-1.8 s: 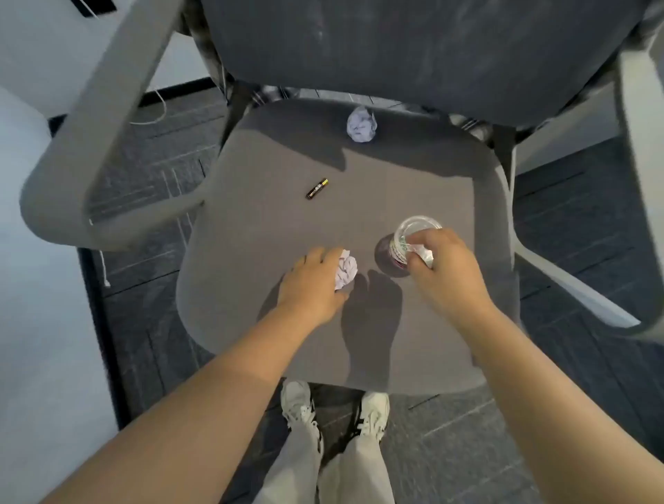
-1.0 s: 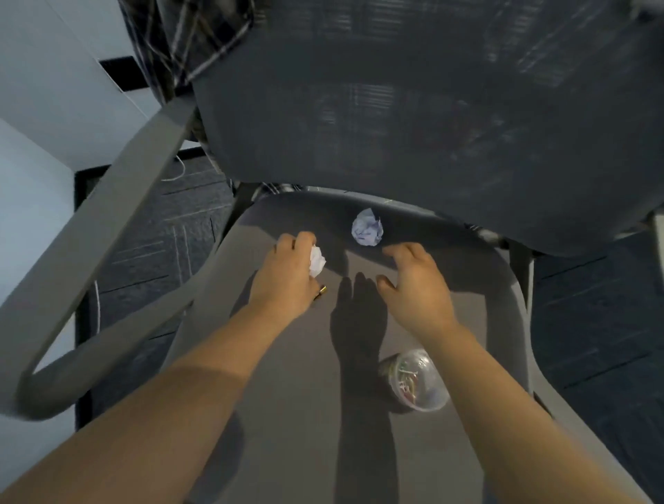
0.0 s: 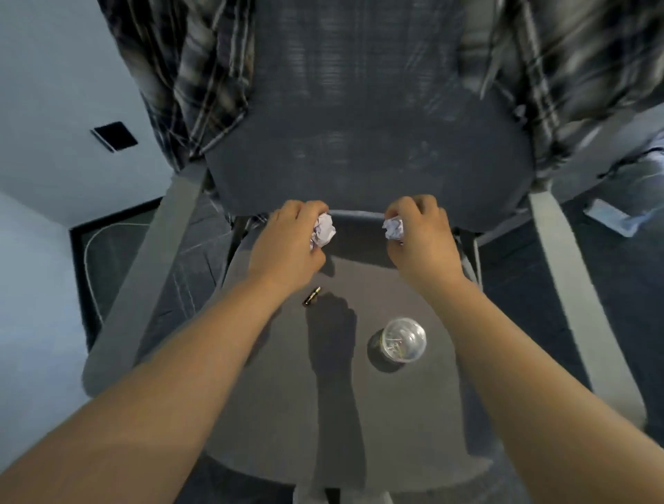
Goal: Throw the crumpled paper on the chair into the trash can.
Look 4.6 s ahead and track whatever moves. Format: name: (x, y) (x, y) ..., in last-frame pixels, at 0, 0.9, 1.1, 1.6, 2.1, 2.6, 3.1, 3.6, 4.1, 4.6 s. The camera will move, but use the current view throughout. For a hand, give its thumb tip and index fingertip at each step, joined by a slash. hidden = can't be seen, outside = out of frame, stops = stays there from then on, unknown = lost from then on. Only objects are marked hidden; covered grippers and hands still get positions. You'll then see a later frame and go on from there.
crumpled paper ball: (323, 230) hidden hidden outside outside hidden hidden hidden hidden hidden
crumpled paper ball: (394, 229) hidden hidden hidden outside outside hidden hidden hidden hidden

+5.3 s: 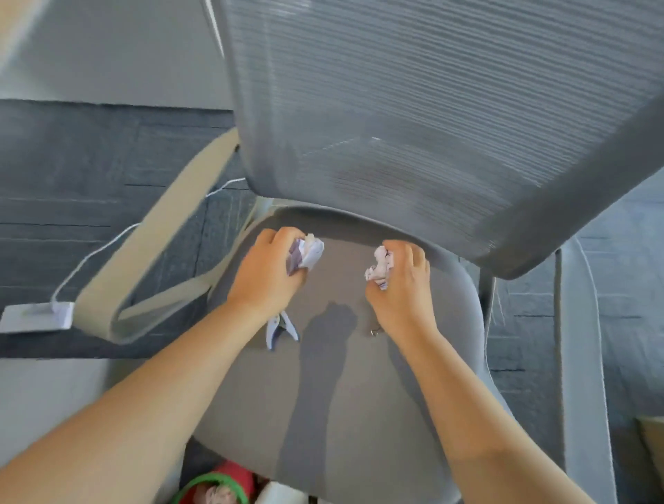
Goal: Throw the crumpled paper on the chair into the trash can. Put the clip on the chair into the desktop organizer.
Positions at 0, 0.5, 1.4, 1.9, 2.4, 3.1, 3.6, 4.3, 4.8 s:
crumpled paper ball: (380, 267) (168, 373) outside outside hidden hidden hidden hidden hidden
crumpled paper ball: (306, 253) (34, 477) outside outside hidden hidden hidden hidden hidden
pale blue staple remover: (280, 329) (280, 329) (280, 329) (280, 329) (280, 329) (280, 329) (297, 318) (156, 316) hidden
bunch of colored binder clips: (375, 331) (375, 331) (375, 331) (375, 331) (375, 331) (375, 331) (360, 339) (298, 267) hidden
left hand: (302, 265)/(302, 233) (59, 484)/(1, 467) outside outside outside/(208, 477) (311, 330)/(286, 296) (306, 340)/(304, 320) (188, 320)/(153, 272) unknown
right hand: (379, 278)/(379, 255) (158, 400)/(137, 357) outside outside (311, 458)/(304, 416) (362, 321)/(371, 296) (365, 352)/(359, 337) (289, 259)/(283, 243) unknown

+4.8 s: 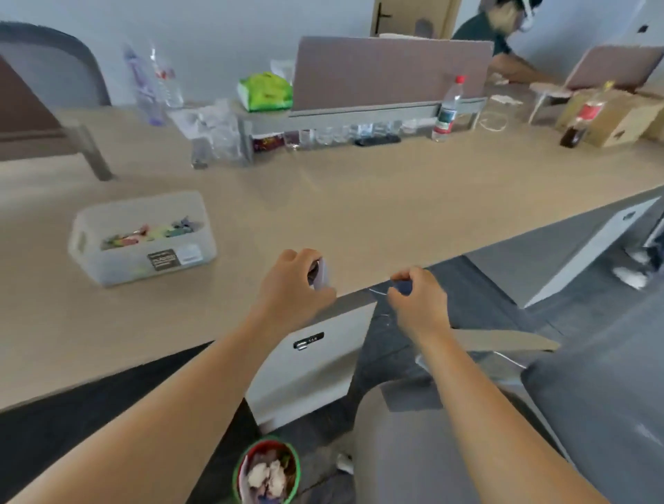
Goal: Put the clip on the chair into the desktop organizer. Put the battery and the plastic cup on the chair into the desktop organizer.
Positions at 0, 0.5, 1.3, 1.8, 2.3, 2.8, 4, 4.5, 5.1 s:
pale blue staple remover: (319, 273) (113, 230) (129, 204) hidden hidden hidden hidden hidden hidden
bunch of colored binder clips: (400, 287) (216, 235) hidden hidden hidden hidden hidden hidden hidden
left hand: (333, 281)/(323, 250) (125, 238)/(109, 214) (127, 210)/(131, 192) (150, 213)/(157, 203) outside outside unknown
right hand: (393, 282)/(392, 273) (210, 231)/(213, 226) (165, 201)/(171, 206) (176, 199)/(177, 199) (48, 189)/(50, 195) outside unknown

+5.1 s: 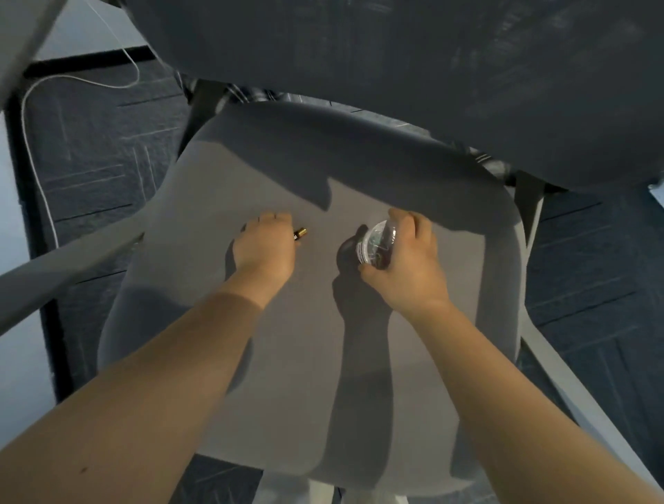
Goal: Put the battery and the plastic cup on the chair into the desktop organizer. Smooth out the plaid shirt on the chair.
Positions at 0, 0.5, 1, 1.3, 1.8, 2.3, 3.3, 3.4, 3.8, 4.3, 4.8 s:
black and gold battery: (299, 234) (328, 176) hidden hidden hidden hidden hidden hidden hidden hidden hidden
clear plastic cup: (378, 245) (473, 222) hidden hidden hidden hidden hidden hidden hidden hidden hidden
left hand: (291, 236)/(277, 225) (332, 174)/(313, 163) unknown
right hand: (363, 263)/(390, 206) (434, 245)/(489, 124) unknown

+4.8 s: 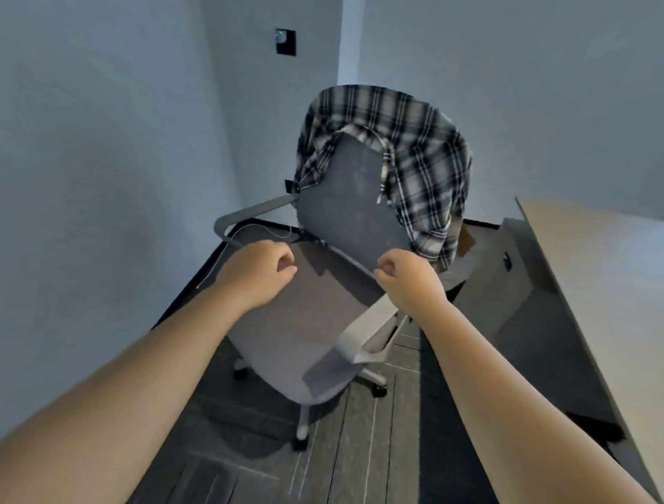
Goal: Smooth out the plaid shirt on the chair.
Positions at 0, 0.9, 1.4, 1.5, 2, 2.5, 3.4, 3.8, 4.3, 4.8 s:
gray office chair with plaid shirt: (337, 265) (337, 265) (314, 248) (313, 251) (304, 242) (248, 192) (207, 186) (208, 194) (196, 213) (190, 230)
left hand: (296, 261)/(293, 258) (166, 197)/(170, 199) (210, 204)/(212, 207) (209, 205)/(211, 208) (188, 192)/(193, 194) (160, 125)/(168, 129) (175, 102)/(189, 89) (203, 117)/(220, 78) (203, 138)/(220, 110) (199, 162)/(221, 129)
right hand: (378, 266)/(378, 259) (225, 193)/(235, 195) (252, 208)/(272, 210) (253, 210)/(273, 209) (227, 228)/(242, 230) (212, 113)/(237, 116) (188, 101)/(217, 105) (194, 129)/(209, 123) (182, 150)/(186, 143) (172, 179)/(175, 175)

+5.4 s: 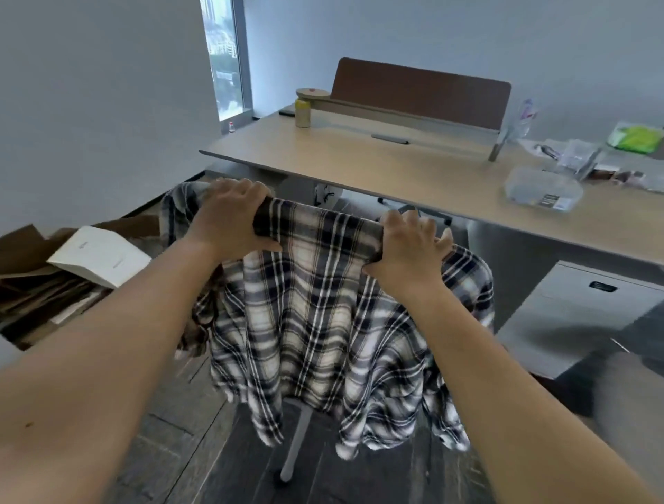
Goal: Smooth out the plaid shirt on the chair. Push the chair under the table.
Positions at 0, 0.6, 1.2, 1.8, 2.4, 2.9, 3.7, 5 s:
gray office chair with plaid shirt: (322, 312) (394, 261) (387, 195) (379, 162) (377, 161) (395, 168) hidden hidden
gray mesh office chair: (633, 410) (633, 410) (633, 410) (633, 410) (633, 410) (633, 410) (633, 410) outside
left hand: (284, 247)/(265, 202) (372, 213)/(351, 175) (376, 167)/(361, 138) (370, 145)/(360, 120) (371, 142)/(364, 115) (513, 199)/(508, 189) outside outside
right hand: (374, 260)/(383, 221) (434, 227)/(453, 200) (430, 177)/(438, 157) (420, 151)/(424, 135) (419, 153)/(428, 125) (571, 215)/(581, 216) outside unknown

